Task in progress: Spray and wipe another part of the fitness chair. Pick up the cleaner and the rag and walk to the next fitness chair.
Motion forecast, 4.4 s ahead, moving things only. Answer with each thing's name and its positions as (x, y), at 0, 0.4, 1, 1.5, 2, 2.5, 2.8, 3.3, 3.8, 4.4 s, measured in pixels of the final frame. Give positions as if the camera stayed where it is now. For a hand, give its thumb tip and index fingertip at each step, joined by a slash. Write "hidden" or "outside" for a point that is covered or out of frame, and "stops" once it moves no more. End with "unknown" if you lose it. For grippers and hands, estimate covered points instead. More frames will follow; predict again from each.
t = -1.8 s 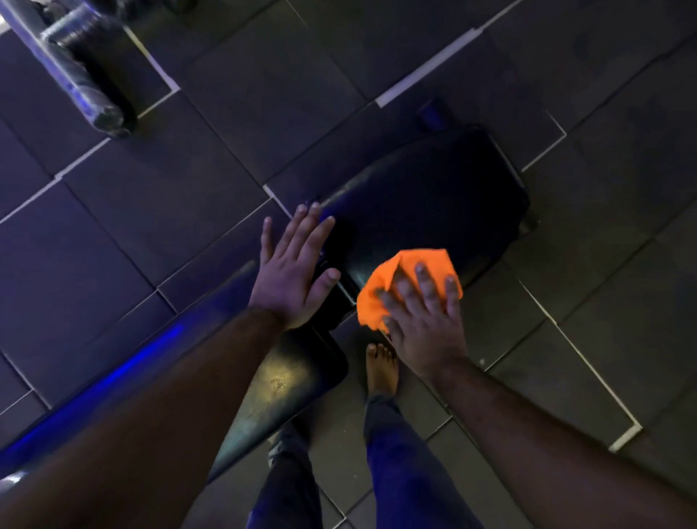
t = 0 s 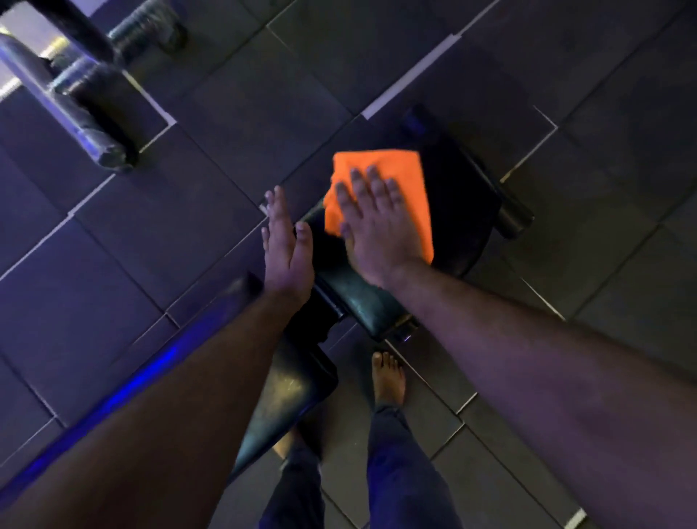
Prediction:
orange cleaning rag: (381, 200) (379, 287) (431, 231) (270, 382) (45, 523) outside outside outside outside outside
clear spray bottle with white and green nozzle: hidden (20, 524) (20, 524) (20, 524) (20, 524) outside outside outside outside outside
left hand: (305, 221)/(279, 192) (312, 256)/(282, 225) (343, 275)/(325, 229) (177, 348)/(178, 323) outside outside outside outside outside outside
right hand: (346, 220)/(344, 178) (359, 327)/(341, 291) (400, 268)/(410, 226) (249, 375)/(256, 340) (63, 516)/(37, 505) outside outside outside outside outside

